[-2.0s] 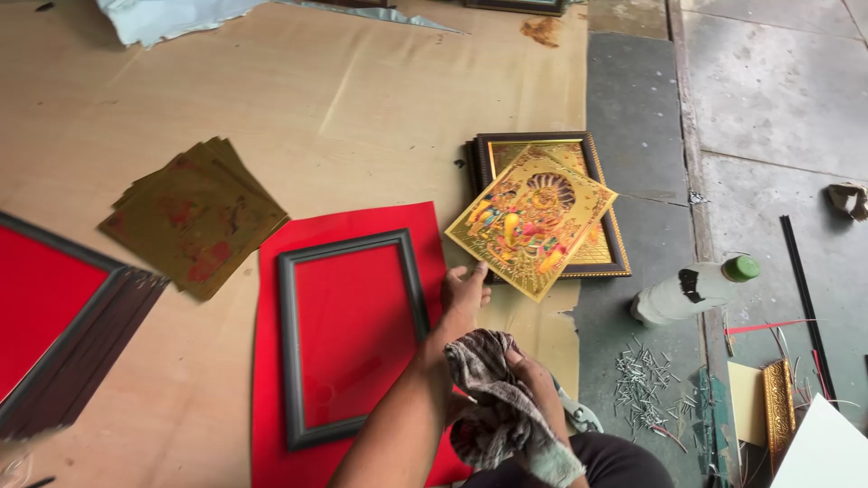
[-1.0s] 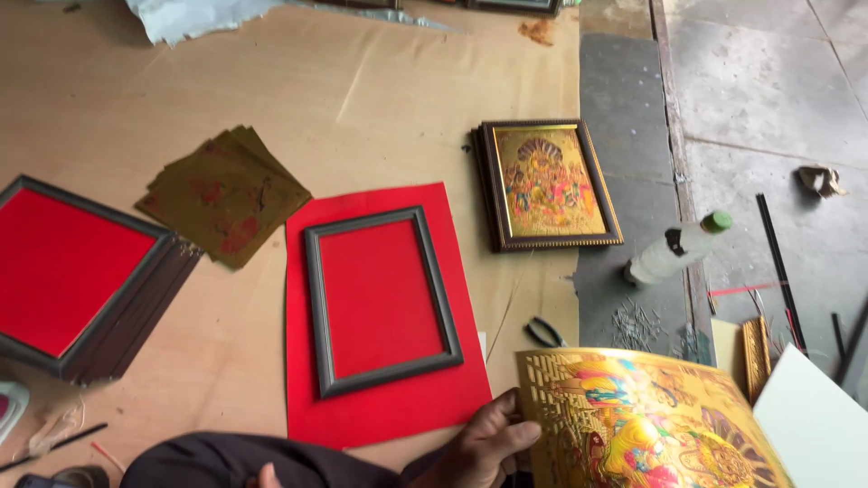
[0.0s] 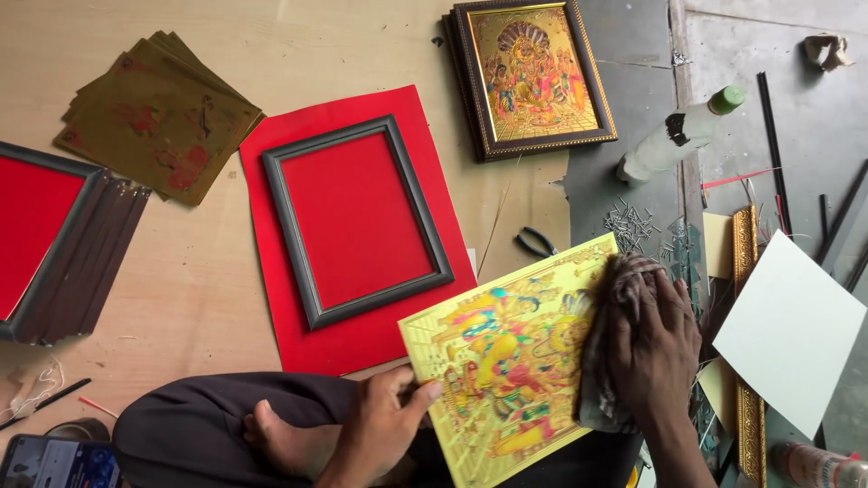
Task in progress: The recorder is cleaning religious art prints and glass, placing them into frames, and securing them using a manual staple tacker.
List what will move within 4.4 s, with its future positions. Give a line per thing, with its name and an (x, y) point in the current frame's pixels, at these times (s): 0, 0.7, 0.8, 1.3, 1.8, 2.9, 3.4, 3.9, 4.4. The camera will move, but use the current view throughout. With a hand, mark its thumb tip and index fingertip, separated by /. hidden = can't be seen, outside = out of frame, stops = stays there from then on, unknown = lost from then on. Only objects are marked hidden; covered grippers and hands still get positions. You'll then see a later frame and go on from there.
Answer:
gold foil deity print: (515, 359) (377, 263) (299, 211) (346, 209) (339, 213) (352, 208) stops
checked cleaning rag: (617, 332) (685, 390) (699, 371) (681, 360) stops
dark grey picture frame: (357, 221) (357, 221) (357, 221) (357, 221) (313, 223) (330, 212) (335, 216) (341, 212) (355, 214)
left hand: (438, 383)/(442, 383) (296, 326)/(308, 331) (249, 295)/(258, 311) (364, 269)/(362, 274) (382, 280)/(368, 287) (339, 281)/(307, 245) (331, 278)/(298, 247) (318, 282)/(292, 270) (320, 285)/(300, 276)
right hand: (619, 311)/(639, 278) (703, 336)/(720, 314) (709, 344)/(723, 332) (428, 275)/(427, 244) (418, 240)/(422, 228) (450, 244)/(446, 231) (453, 250)/(451, 237) (542, 215)/(541, 189) (795, 366)/(781, 380)

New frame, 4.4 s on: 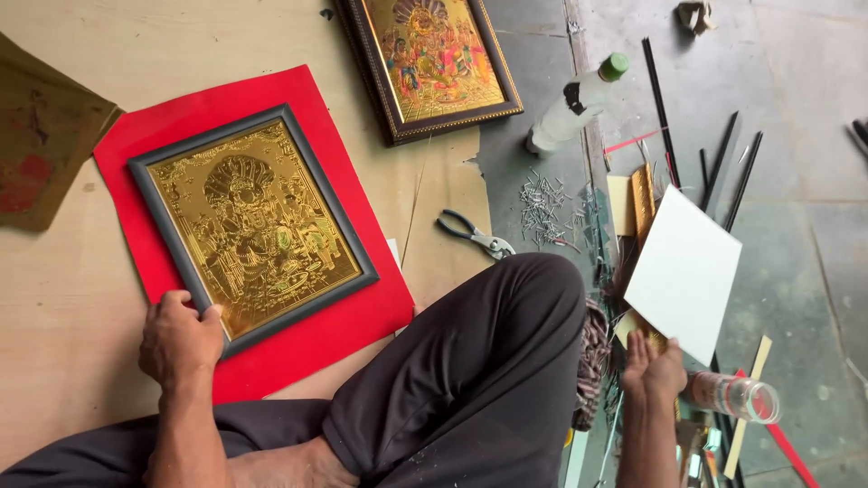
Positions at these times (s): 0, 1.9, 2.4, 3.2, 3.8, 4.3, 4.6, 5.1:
dark grey picture frame: (252, 230) (228, 237) (220, 225) (196, 240) (201, 244) (193, 242) (198, 254) (214, 262)
red and white backing board: (684, 274) hidden (189, 274) (208, 236) (218, 237) (216, 234) (220, 246) (231, 256)
left hand: (216, 309)/(189, 302) (205, 305)/(163, 301) (182, 301)/(174, 307) (178, 307)/(137, 301) (191, 315)/(156, 314) (201, 327)/(173, 330) (199, 336)/(180, 342) (201, 349)/(171, 347)
right hand: (674, 342)/(662, 351) (531, 207)/(504, 149) (271, 312)/(214, 306) (278, 295)/(237, 282) (307, 293)/(274, 252) (311, 289)/(288, 233) (318, 294)/(292, 243) (340, 299)/(302, 257)

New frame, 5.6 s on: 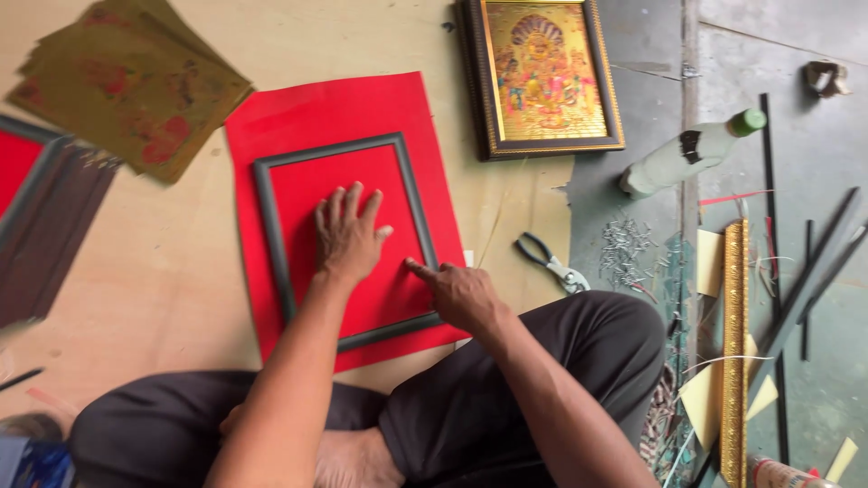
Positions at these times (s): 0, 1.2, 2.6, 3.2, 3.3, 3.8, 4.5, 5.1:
dark grey picture frame: (350, 244) (355, 269) (355, 280) (355, 283) (354, 282) (358, 287) (360, 290) (366, 290)
red and white backing board: (350, 244) (355, 269) (361, 278) (360, 281) (361, 279) (361, 286) (362, 289) (368, 289)
dark-handled pliers: (552, 264) (552, 264) (552, 264) (552, 264) (552, 264) (550, 308) (533, 261) (499, 220)
left hand: (390, 232)/(376, 193) (377, 201)/(369, 180) (369, 186)/(363, 172) (373, 187)/(363, 175) (373, 187)/(362, 174) (384, 191)/(373, 179) stops
right hand: (433, 303)/(410, 259) (634, 259)/(636, 262) (384, 200)/(392, 196) (378, 196)/(385, 195) (381, 193)/(388, 191) (543, 316)/(548, 293) (542, 281)/(545, 258) (523, 160)/(511, 176)

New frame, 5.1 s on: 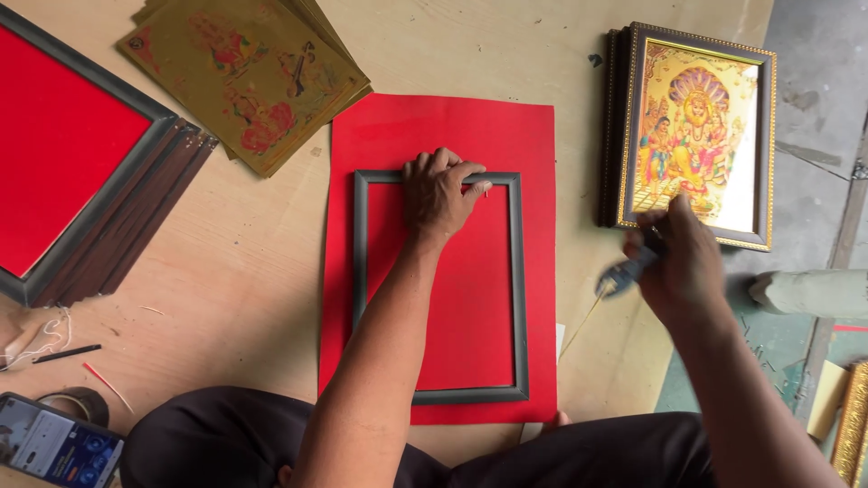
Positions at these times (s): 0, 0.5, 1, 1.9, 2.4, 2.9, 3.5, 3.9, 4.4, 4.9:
dark grey picture frame: (439, 287) (435, 289) (432, 285) (435, 284) (436, 282) (451, 289) (459, 288) (469, 294) (471, 303) (471, 304)
red and white backing board: (442, 287) (440, 288) (437, 284) (440, 282) (443, 280) (451, 289) (459, 288) (469, 294) (471, 303) (471, 304)
dark-handled pliers: (629, 268) (498, 137) (487, 152) (474, 145) (477, 145) (620, 200) (841, 389) (839, 380) (838, 370) (460, 237)
small metal nail: (486, 194) (482, 193) (478, 192) hidden hidden hidden (519, 185) (518, 192) (517, 202) (514, 205)
left hand: (489, 187)/(479, 170) (479, 183)/(470, 169) (479, 182)/(470, 168) (476, 178)/(469, 167) (476, 180)/(472, 167) (478, 186)/(474, 171) (410, 189)/(395, 165) (406, 197)/(390, 176) (405, 204)/(389, 183) (406, 207)/(399, 188)
right hand: (678, 200)/(653, 214) (536, 107)/(515, 90) (512, 170)/(503, 106) (502, 183)/(523, 92) (502, 170)/(509, 102) (686, 185)/(685, 132) (771, 376)/(801, 368) (786, 375)/(790, 370) (759, 371)/(788, 380) (440, 256)/(454, 253)

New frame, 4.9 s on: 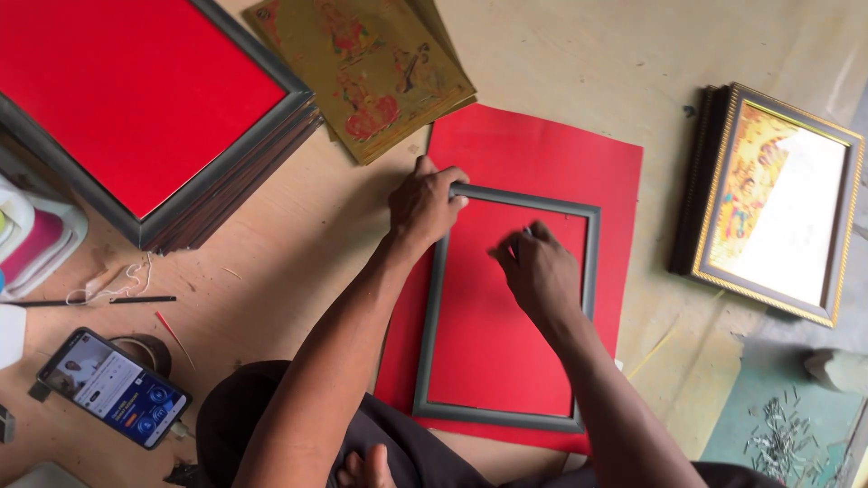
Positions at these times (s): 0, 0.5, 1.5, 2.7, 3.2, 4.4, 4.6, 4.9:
dark-handled pliers: (526, 237) (542, 272) (499, 275) (554, 195) (521, 225) (521, 229) (526, 216) (554, 222)
small metal nail: (491, 252) (486, 237) hidden hidden (480, 215) (481, 212) hidden hidden
right hand: (492, 255)/(505, 254) (489, 242)/(501, 242) (482, 224)/(494, 232) (538, 174)/(517, 163) (480, 220)/(493, 214) (497, 228)/(498, 224) (494, 222)/(501, 207) (495, 220)/(499, 214)

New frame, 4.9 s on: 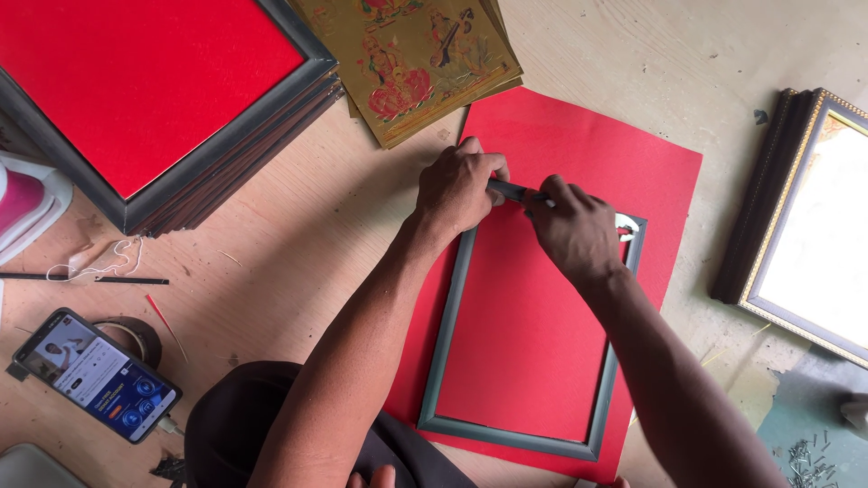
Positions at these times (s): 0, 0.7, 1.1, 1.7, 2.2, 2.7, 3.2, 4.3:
red and white backing board: (532, 319) (532, 318) (527, 320) (533, 318) (531, 316) (523, 313) (514, 322) (545, 313)
dark-handled pliers: (597, 220) (532, 208) (525, 202) (584, 168) (534, 167) (519, 162) (496, 168) (589, 414)
small metal nail: (605, 227) (606, 227) (603, 229) (605, 226) (606, 223) (596, 221) (577, 224) (588, 195)
left hand: (497, 198)/(496, 183) (501, 199)/(498, 180) (506, 198)/(496, 179) (508, 202)/(496, 176) (506, 194)/(495, 174) (497, 189)/(487, 169) (479, 178)/(470, 167) (472, 272)/(458, 254)
right hand: (529, 211)/(535, 204) (513, 212)/(528, 214) (507, 209)/(524, 208) (598, 160)/(588, 126) (542, 211)/(584, 106) (515, 204)/(545, 111) (512, 176)/(533, 117) (583, 394)/(577, 373)

